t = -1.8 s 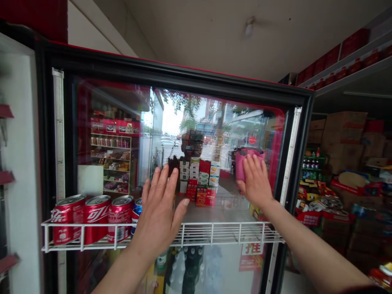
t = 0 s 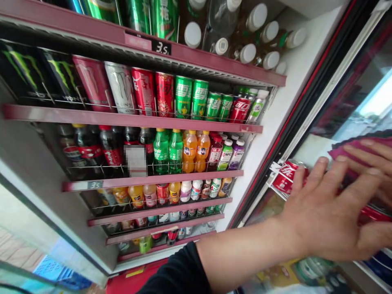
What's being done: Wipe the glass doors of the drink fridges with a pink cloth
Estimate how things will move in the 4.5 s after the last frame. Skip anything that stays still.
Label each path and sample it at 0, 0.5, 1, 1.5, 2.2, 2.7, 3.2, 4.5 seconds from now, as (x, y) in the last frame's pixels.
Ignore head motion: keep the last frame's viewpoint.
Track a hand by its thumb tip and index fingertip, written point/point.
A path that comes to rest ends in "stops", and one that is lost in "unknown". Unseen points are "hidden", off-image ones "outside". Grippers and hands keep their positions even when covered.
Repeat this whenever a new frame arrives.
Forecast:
pink cloth: outside outside hidden (366, 134) (390, 71) outside hidden hidden

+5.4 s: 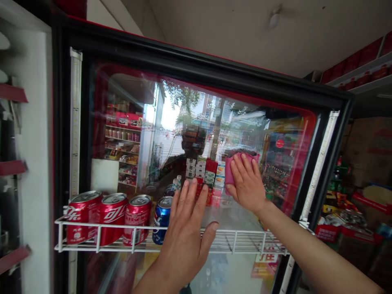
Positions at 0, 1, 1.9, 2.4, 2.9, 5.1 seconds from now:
pink cloth: (239, 167) (93, 169) (163, 172) (202, 180) (242, 186) (367, 117)
red-framed glass fridge door: (193, 237) (193, 237) (193, 237) (193, 237) (193, 237) (227, 248)
left hand: (208, 219)/(208, 187) (94, 243)/(79, 208) (159, 238)/(149, 206) (193, 240)/(187, 208) (220, 241)/(216, 209) (240, 267)/(240, 231)
right hand: (227, 182)/(231, 160) (96, 193)/(78, 187) (167, 194)/(150, 189) (206, 202)/(188, 192) (241, 207)/(230, 192) (368, 115)/(384, 96)

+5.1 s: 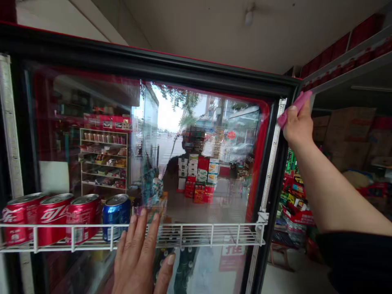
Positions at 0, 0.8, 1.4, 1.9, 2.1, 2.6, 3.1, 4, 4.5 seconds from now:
pink cloth: (295, 109) (304, 198) outside outside hidden hidden hidden hidden hidden
red-framed glass fridge door: (156, 237) (164, 253) outside outside outside hidden hidden hidden hidden
left hand: (164, 252)/(158, 220) outside unknown
right hand: (293, 106)/(306, 89) (312, 198)/(303, 185) outside unknown

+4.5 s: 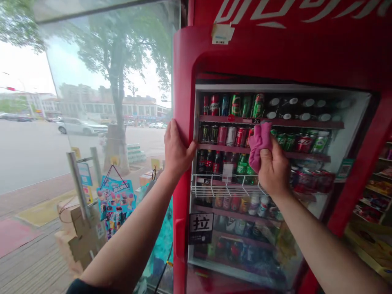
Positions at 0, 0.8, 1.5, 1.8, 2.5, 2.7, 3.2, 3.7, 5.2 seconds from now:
pink cloth: (259, 145) (245, 133) (217, 123) (210, 150) (206, 127) (209, 150) (209, 116) (280, 115) (315, 122)
red-framed glass fridge door: (260, 192) (257, 181) (249, 169) stops
left hand: (193, 142)/(174, 118) (194, 145)/(190, 127) (197, 143)/(194, 130) (199, 145)/(194, 130) (201, 147)/(195, 132) (205, 158)/(202, 141) (208, 138)/(203, 121) (237, 139)/(232, 124) (277, 140)/(276, 125)
right hand: (264, 148)/(264, 130) (247, 136)/(249, 120) (210, 134)/(208, 123) (203, 161)/(197, 155) (201, 138)/(198, 126) (201, 162)/(194, 153) (201, 126)/(198, 115) (270, 121)/(275, 108) (306, 129)/(316, 113)

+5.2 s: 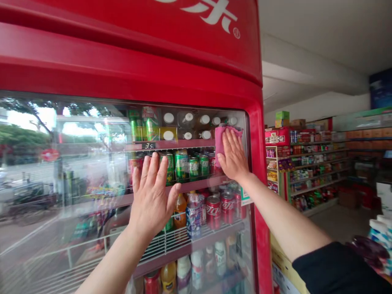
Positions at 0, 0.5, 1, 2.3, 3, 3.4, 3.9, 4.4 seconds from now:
pink cloth: (225, 144) (173, 167) (182, 175) (141, 198) (55, 213) outside (143, 216) (47, 244)
left hand: (177, 184)/(165, 157) (159, 200)/(146, 169) (178, 205)/(165, 176) (104, 259)/(77, 225) outside outside outside outside
right hand: (219, 154)/(223, 132) (158, 185)/(161, 159) (173, 197)/(169, 173) (147, 211)/(121, 201) (38, 248)/outside outside (128, 239)/(128, 210) outside/(4, 243)

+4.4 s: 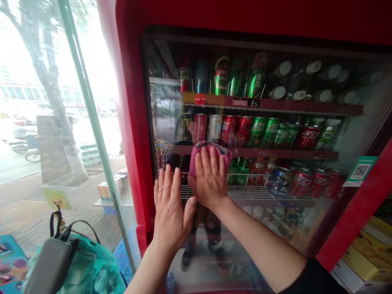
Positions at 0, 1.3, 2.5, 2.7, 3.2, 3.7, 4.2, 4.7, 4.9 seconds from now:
pink cloth: (209, 160) (331, 163) (195, 165) (170, 164) (253, 179) (191, 174) (238, 180) (281, 175) (281, 178)
left hand: (193, 196)/(178, 170) (356, 202)/(352, 170) (179, 206)/(163, 181) (168, 210)/(149, 185) (198, 203)/(183, 180) (177, 206)/(161, 182) (224, 201)/(211, 177) (279, 203)/(272, 176) (294, 202)/(289, 174)
right hand: (188, 174)/(195, 152) (313, 175)/(317, 158) (175, 179)/(183, 158) (153, 182)/(152, 162) (227, 190)/(233, 171) (174, 192)/(175, 172) (223, 197)/(222, 178) (263, 183)/(279, 167) (269, 192)/(272, 173)

